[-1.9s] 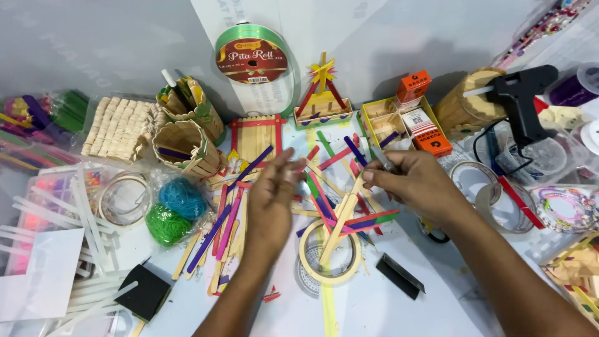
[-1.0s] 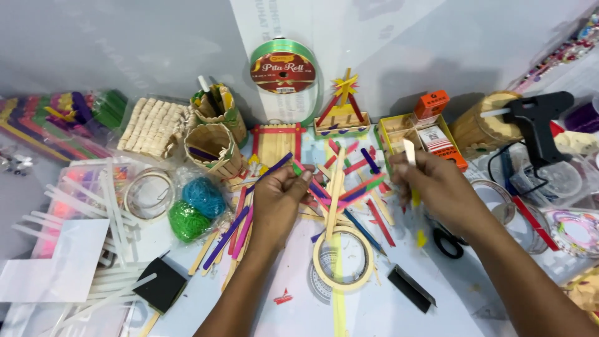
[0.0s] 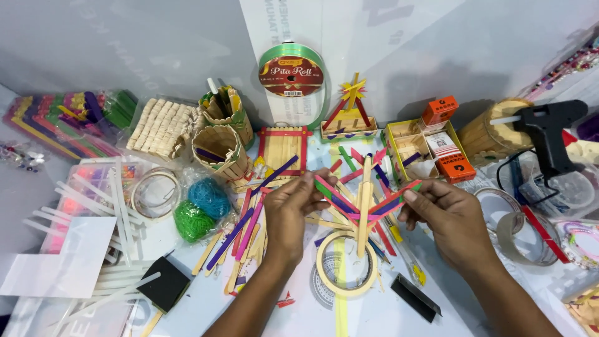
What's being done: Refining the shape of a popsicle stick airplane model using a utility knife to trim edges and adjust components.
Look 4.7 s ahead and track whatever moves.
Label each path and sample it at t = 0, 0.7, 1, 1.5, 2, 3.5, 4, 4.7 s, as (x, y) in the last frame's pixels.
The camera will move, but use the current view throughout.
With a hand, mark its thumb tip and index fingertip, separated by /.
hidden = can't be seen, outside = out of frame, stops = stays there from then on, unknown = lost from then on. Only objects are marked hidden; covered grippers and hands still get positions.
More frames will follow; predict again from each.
popsicle stick airplane model: (364, 210) (312, 222) (313, 233) (322, 247) (331, 253) (344, 275) (344, 284) (346, 284)
red popsicle stick: (383, 237) (383, 237) (383, 237) (369, 220) (372, 216) (408, 213) (399, 212) (393, 211)
left hand: (307, 174)/(325, 169) (304, 176)/(315, 184) (310, 189)/(321, 190) (331, 209)/(344, 201) (339, 218)/(353, 209) (360, 231)/(377, 218) (371, 241)/(383, 238) (372, 240)/(383, 244)
right hand: (409, 194)/(405, 195) (415, 205)/(410, 197) (387, 225)/(382, 216) (380, 229)/(384, 224) (379, 226)/(381, 223) (386, 222)/(385, 211) (384, 224)/(378, 220) (381, 225)/(375, 218)

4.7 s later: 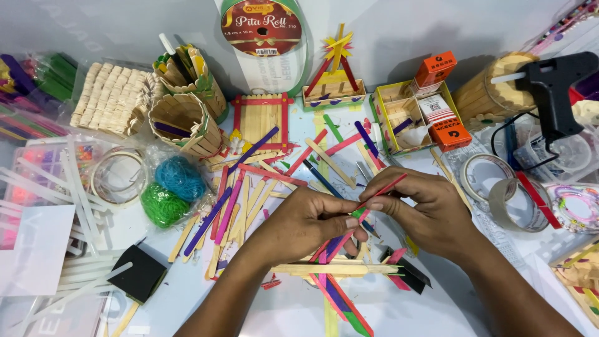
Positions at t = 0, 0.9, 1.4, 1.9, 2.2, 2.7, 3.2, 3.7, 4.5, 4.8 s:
popsicle stick airplane model: (332, 269) (333, 265) (334, 265) (334, 264) (334, 264) (318, 246) (312, 245) (314, 252) (324, 243) (330, 247)
red popsicle stick: (384, 190) (397, 187) (399, 187) (398, 188) (398, 188) (406, 174) hidden hidden hidden hidden
left hand: (360, 220)/(372, 223) (352, 215)/(369, 201) (350, 215)/(369, 201) (351, 214)/(369, 198) (352, 214)/(369, 199) (332, 197)/(341, 184) (324, 204)/(336, 196) (335, 209)/(345, 199) (339, 203)/(348, 198) (343, 209)/(353, 203)
right hand: (370, 204)/(363, 196) (372, 198)/(375, 189) (374, 200)/(376, 190) (375, 199)/(378, 189) (373, 199)/(377, 190) (388, 188)/(393, 187) (370, 208)/(361, 203) (369, 202)/(366, 201) (373, 190)/(366, 183) (378, 186)/(376, 180)

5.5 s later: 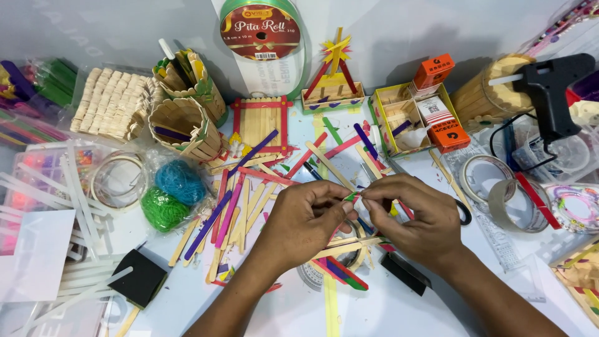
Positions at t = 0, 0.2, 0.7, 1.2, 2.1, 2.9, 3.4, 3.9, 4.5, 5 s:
popsicle stick airplane model: (335, 250) (334, 247) (344, 233) (353, 189) (335, 157) (350, 174) (353, 184) (350, 188) (348, 185) (332, 182)
left hand: (347, 209)/(355, 201) (346, 206)/(353, 200) (352, 205)/(352, 201) (354, 205)/(349, 197) (300, 165)/(242, 121) (347, 188)/(323, 199) (284, 153)/(306, 146) (283, 157)/(297, 162) (317, 173)/(299, 159) (345, 190)/(342, 180)
right hand: (368, 202)/(364, 194) (370, 196)/(368, 190) (395, 187)/(385, 184) (417, 182)/(422, 167) (404, 177)/(393, 179) (380, 174)/(378, 181) (384, 175)/(382, 183) (382, 183)/(382, 189) (376, 189)/(391, 207) (371, 202)/(368, 187)

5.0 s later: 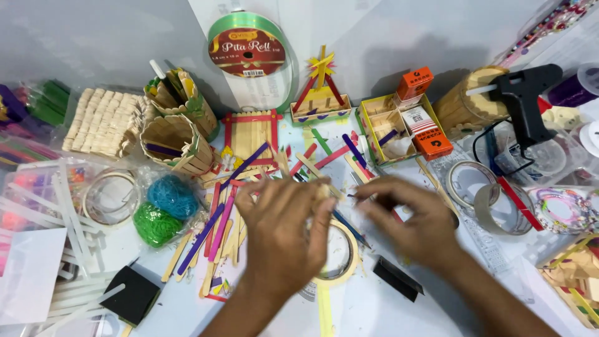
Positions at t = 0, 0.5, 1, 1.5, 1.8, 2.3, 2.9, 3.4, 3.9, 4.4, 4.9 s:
popsicle stick airplane model: (320, 192) (313, 186) (342, 202) (358, 210) stops
folded black sandpaper: (398, 278) (382, 267) (406, 215) (395, 217) (383, 214) (385, 229) (392, 216) (388, 231) (394, 218) (391, 226) (385, 235)
left hand: (333, 199)/(330, 189) (321, 194)/(322, 171) (342, 215)/(355, 194) (360, 224)/(366, 203) (359, 226)/(361, 205) (363, 233)/(364, 216) stops
right hand: (360, 210)/(357, 195) (388, 281)/(389, 270) (402, 203)/(407, 198) (390, 220)/(392, 206) (382, 222)/(377, 210) (382, 238)/(378, 225) (387, 226)/(387, 212) (385, 236)/(382, 227) (390, 229)/(389, 218) (383, 233)/(385, 221) (380, 240)/(380, 230)

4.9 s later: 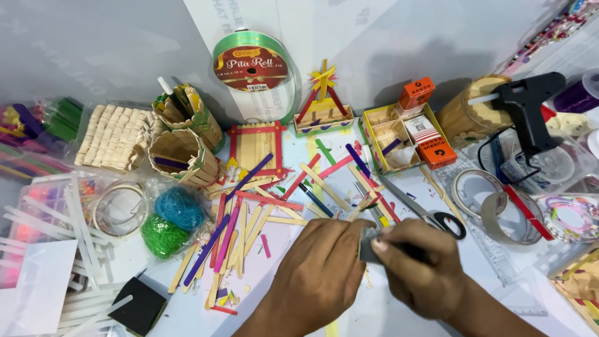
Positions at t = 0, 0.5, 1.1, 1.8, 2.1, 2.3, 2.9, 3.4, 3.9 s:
folded black sandpaper: (386, 247) (413, 211) (394, 234) (398, 230) (390, 236) (394, 233) (424, 222) (406, 230) (394, 236)
left hand: (365, 246)/(369, 226) (361, 235)/(368, 197) (357, 238)/(368, 203) (359, 239)/(370, 206) (355, 240)/(368, 208) (357, 239)/(369, 212) (363, 245)/(376, 216) (361, 245)/(374, 216) (357, 244)/(370, 216)
right hand: (382, 251)/(382, 241) (410, 218)/(405, 219) (373, 232)/(384, 241) (377, 226)/(393, 236) (370, 233)/(382, 242) (373, 230)/(387, 237) (404, 214)/(413, 219) (388, 225)/(402, 234) (374, 234)/(389, 241)

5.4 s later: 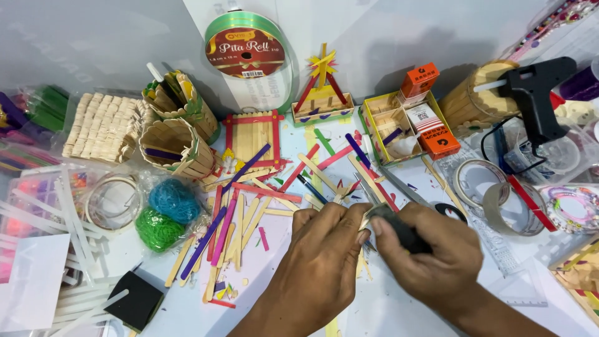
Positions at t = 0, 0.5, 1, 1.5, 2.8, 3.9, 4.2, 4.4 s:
popsicle stick airplane model: (354, 212) (354, 212) (364, 223) (359, 218) (363, 270) (320, 207) (312, 217) (311, 217)
folded black sandpaper: (398, 228) (392, 233) (437, 198) (398, 230) (415, 199) (423, 197) (410, 219) (393, 239)
left hand: (361, 235)/(370, 214) (354, 239)/(370, 210) (367, 238)/(380, 207) (363, 237)/(376, 214) (361, 236)/(356, 224) (324, 197)/(324, 190) (316, 198)/(306, 180) (317, 199)/(309, 185)
right hand: (378, 223)/(394, 234) (371, 230)/(385, 241) (423, 193)/(424, 205) (376, 228)/(393, 237) (402, 208)/(384, 184) (402, 198)/(395, 192) (412, 225)/(400, 212) (408, 236)/(386, 225)

